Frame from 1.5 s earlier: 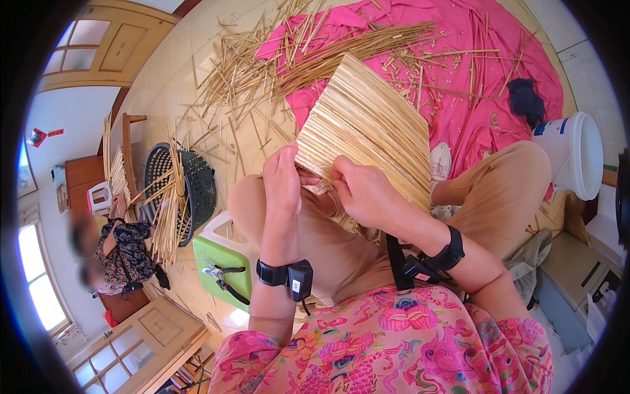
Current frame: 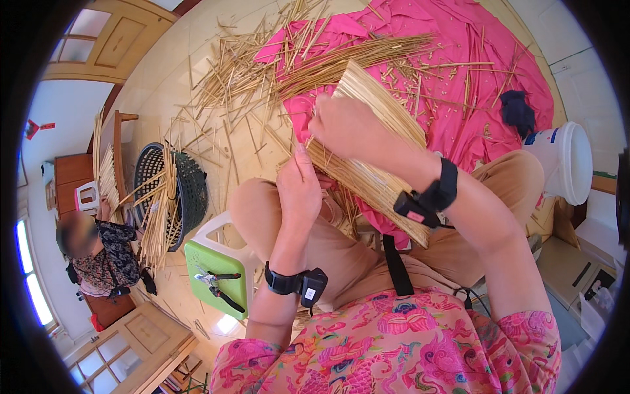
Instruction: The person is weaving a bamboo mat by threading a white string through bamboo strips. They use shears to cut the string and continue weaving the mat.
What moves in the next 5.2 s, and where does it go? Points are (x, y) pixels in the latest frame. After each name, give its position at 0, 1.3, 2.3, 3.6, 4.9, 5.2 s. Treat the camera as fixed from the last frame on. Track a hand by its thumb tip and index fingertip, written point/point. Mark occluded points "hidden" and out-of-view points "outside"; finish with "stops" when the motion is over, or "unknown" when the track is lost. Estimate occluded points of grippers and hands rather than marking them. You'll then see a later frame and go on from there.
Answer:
woven bamboo mat: (374, 158) (369, 148) (373, 135) (383, 134) stops
white string: (308, 141) (355, 150) (347, 155) (363, 142) (352, 144) (352, 145)
left hand: (298, 144)/(317, 159) (293, 148)/(316, 160) (296, 145)/(309, 147) (321, 158)/(321, 156) (312, 159)/(307, 156) (308, 159)/(303, 156)
right hand: (316, 118)/(328, 115) (395, 100)/(393, 100) (340, 167)/(344, 160) (365, 148)/(362, 151) (338, 182)/(340, 184) (331, 181)/(339, 181)

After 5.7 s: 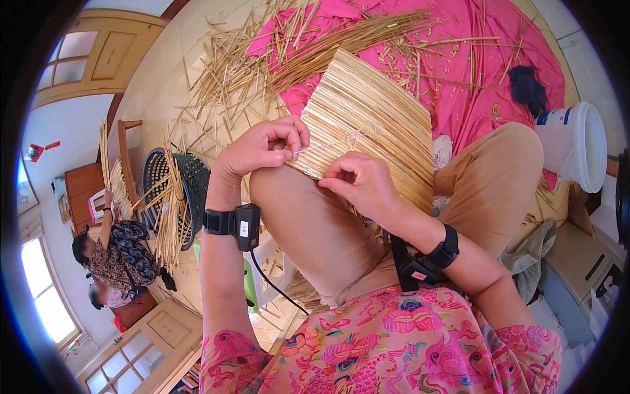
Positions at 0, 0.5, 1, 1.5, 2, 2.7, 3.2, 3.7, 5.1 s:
woven bamboo mat: (370, 126) (369, 127) (369, 127) (366, 126) (363, 123) (363, 122) (361, 117) (363, 112) (364, 112)
white string: (340, 142) (340, 141) (338, 142) (338, 138) (335, 140) (337, 137) (334, 133) stops
left hand: (291, 161)/(288, 158) (292, 163)/(289, 158) (290, 162)/(286, 158) (282, 164)/(280, 159) (282, 163)/(281, 158) (284, 156)/(283, 152) (273, 140)/(277, 139) (285, 137)/(284, 135) (280, 138)/(282, 137)
right hand: (322, 181)/(331, 179) (325, 179)/(331, 179) (321, 181)/(327, 178) (326, 174)/(329, 171) (329, 178)/(329, 177) (315, 168)/(317, 167) (316, 161)/(318, 159) (318, 162)/(319, 161) (315, 166)/(320, 156)

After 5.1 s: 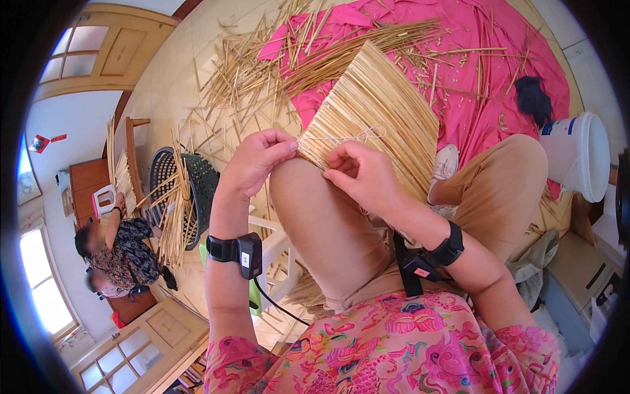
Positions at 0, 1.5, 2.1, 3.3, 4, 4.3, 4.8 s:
woven bamboo mat: (376, 120) (367, 149) (372, 129) (376, 140) (375, 137) (375, 141) (376, 146)
white string: (345, 138) (329, 144) (339, 160) (344, 186) (338, 182) (351, 175) (371, 167)
left hand: (294, 143)/(295, 142) (299, 145)/(302, 126) (314, 139)/(313, 122) (318, 187)/(319, 181) (315, 187)/(309, 180) stops
right hand: (327, 172)/(333, 163) (338, 69)/(337, 79) (368, 121)/(365, 131) (361, 202)/(370, 187) (356, 188)/(362, 184) (391, 154)/(396, 157) (414, 138)/(415, 133)

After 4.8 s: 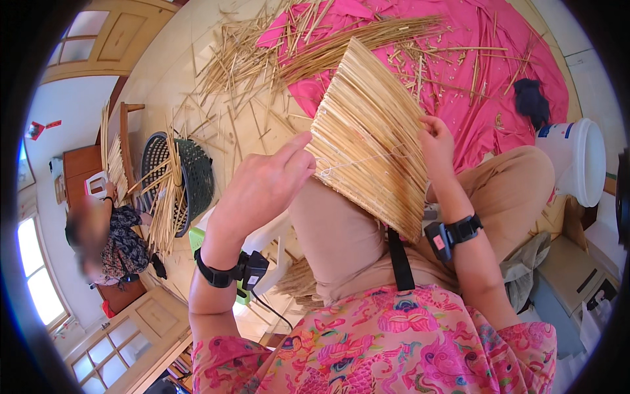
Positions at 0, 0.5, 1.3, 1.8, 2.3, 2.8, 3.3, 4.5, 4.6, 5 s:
white string: (364, 158) (325, 172) (350, 166) (355, 165) (364, 162) (367, 163) (368, 164) (279, 256) (270, 255) (268, 254)
left hand: (305, 171)/(300, 165) (302, 170)/(299, 164) (320, 173)/(311, 173) (321, 173)/(309, 162) (323, 174)/(312, 159) (324, 172)/(314, 158) (265, 183)/(257, 166) (276, 262)/(255, 219) (285, 264)/(269, 213) (220, 271)/(219, 273)
right hand: (409, 130)/(410, 126) (340, 170)/(343, 166) (380, 163)/(383, 161) (390, 158)/(393, 157) (400, 153)/(403, 152) (403, 155)/(405, 155) (413, 161)/(404, 154) (283, 253)/(279, 248) (273, 252)/(267, 247) (296, 223)/(292, 214)

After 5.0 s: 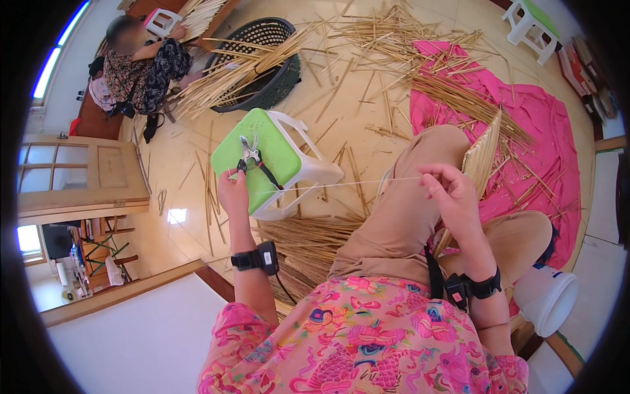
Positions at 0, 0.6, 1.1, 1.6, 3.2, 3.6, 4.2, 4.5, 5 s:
white string: (335, 184) (352, 170) (387, 186) (446, 217) (439, 213) stops
black-handled shears: (252, 158) (252, 157) (471, 197) (505, 220) (468, 221) (460, 217) (456, 217) (465, 220) (457, 219)
left hand: (246, 166)/(238, 167) (259, 153)/(239, 161) (450, 211)/(444, 159) (447, 185)/(445, 166) (442, 171)/(443, 169) (441, 167)/(441, 164) (436, 169)/(442, 166) stops
right hand: (422, 176)/(418, 168) (443, 218)/(438, 214) (448, 245)/(456, 178) (477, 245)/(481, 198) (444, 246)/(440, 231) (437, 241)/(434, 225) (436, 239)/(433, 227) (442, 245)/(439, 226) (439, 247)/(437, 231)

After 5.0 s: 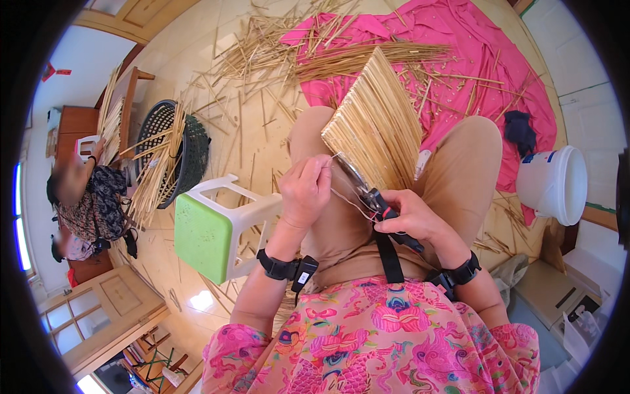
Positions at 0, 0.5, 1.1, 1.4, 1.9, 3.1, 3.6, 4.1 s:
woven bamboo mat: (377, 124) (377, 124) (377, 124) (377, 124) (377, 124) (377, 124) (377, 124) (398, 107)
white string: (350, 202) (350, 200) (349, 199) (348, 200) (338, 200) hidden hidden (310, 179)
black-handled shears: (370, 196) (368, 193) (368, 194) (367, 195) (375, 208) (372, 187) (358, 190) (459, 152)
left hand: (326, 164)/(326, 161) (326, 165)/(327, 162) (325, 168)/(329, 162) (326, 172)/(331, 166) (304, 165)/(303, 164) (185, 238)/(188, 233) (292, 189)/(289, 181) (400, 152)/(383, 136)
right hand: (376, 229)/(369, 213) (371, 222)/(364, 204) (370, 221)/(363, 195) (368, 221)/(359, 200) (380, 235)/(366, 202) (376, 232)/(345, 186) (351, 242)/(332, 177) (458, 184)/(471, 129)

